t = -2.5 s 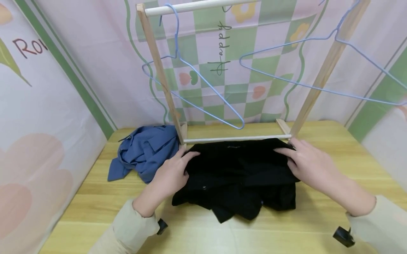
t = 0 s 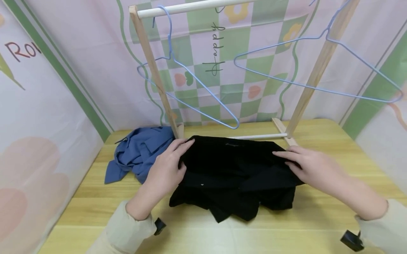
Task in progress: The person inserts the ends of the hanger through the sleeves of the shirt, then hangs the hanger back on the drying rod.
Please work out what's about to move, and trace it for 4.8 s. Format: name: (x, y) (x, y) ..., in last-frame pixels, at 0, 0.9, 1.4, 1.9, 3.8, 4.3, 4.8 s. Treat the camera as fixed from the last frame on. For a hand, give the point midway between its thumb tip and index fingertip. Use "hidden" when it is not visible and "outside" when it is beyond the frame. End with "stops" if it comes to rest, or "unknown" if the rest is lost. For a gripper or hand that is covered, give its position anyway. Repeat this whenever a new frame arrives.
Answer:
right hand: (289, 159) (287, 152) (293, 147) (311, 128) unknown

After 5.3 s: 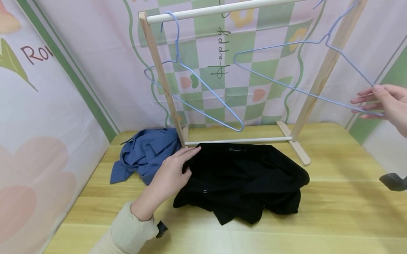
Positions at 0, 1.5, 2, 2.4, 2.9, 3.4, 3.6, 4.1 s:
blue wire hanger: (320, 70) (337, 55) (332, 68) (327, 80) (319, 99) (315, 113) (313, 119) (304, 133)
right hand: (374, 92) (405, 82) unknown

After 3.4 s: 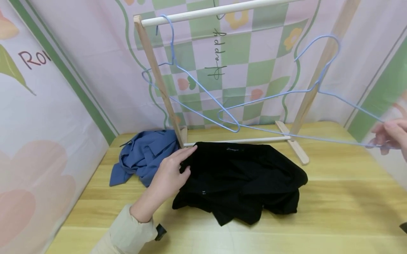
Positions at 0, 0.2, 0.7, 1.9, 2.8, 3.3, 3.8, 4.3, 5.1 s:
blue wire hanger: (310, 113) (308, 119) (299, 133) (275, 151) (252, 155) (248, 157) (245, 160) (240, 163) (229, 166)
left hand: (202, 157) (202, 157) (202, 154) (201, 160) (211, 164) (216, 164) (222, 166) (228, 173) (233, 176)
right hand: (387, 126) (386, 131) (378, 143) (349, 159) (333, 164) (327, 166) (323, 171) (322, 174) (306, 179)

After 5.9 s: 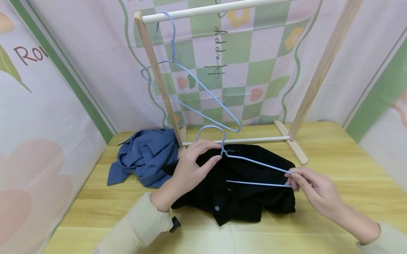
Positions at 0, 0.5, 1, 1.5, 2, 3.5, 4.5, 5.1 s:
black shirt: (233, 182) (234, 183) (233, 183) (234, 183) (235, 183) (246, 179) (246, 179) (243, 184)
blue wire hanger: (225, 166) (223, 164) (221, 162) (220, 163) (215, 160) (218, 159) stops
right hand: (298, 174) (297, 169) (308, 159) (299, 165) (307, 166) (337, 162) (329, 170) (315, 208)

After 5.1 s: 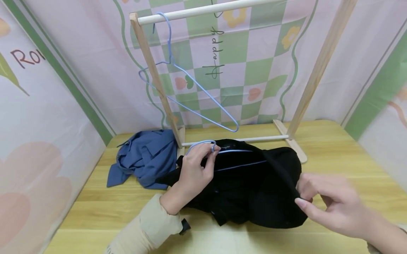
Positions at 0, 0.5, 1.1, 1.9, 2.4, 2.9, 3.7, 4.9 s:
black shirt: (240, 183) (234, 175) (233, 178) (233, 178) stops
blue wire hanger: (218, 159) (211, 157) (216, 159) (217, 162) (216, 162) (212, 160) (217, 162) (229, 160)
left hand: (227, 151) (221, 148) (228, 149) (230, 148) (228, 147) (223, 144) (229, 143) (208, 158)
right hand: (312, 206) (288, 177) (275, 200) (242, 195) (240, 189) (241, 189) (269, 158) (274, 157)

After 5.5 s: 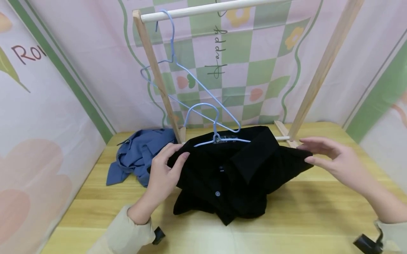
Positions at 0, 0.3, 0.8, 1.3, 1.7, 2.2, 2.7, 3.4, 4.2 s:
black shirt: (233, 171) (233, 167) (241, 169) (247, 172) (251, 174) (252, 174) (250, 170) (253, 176) (251, 178)
blue wire hanger: (219, 150) (216, 146) (220, 145) (227, 148) (233, 147) (235, 148) (228, 142) (239, 150) (241, 151)
left hand: (198, 150) (197, 148) (200, 148) (206, 150) (211, 148) (212, 150) (208, 147) (219, 152) (218, 150)
right hand: (310, 149) (314, 158) (337, 146) unknown

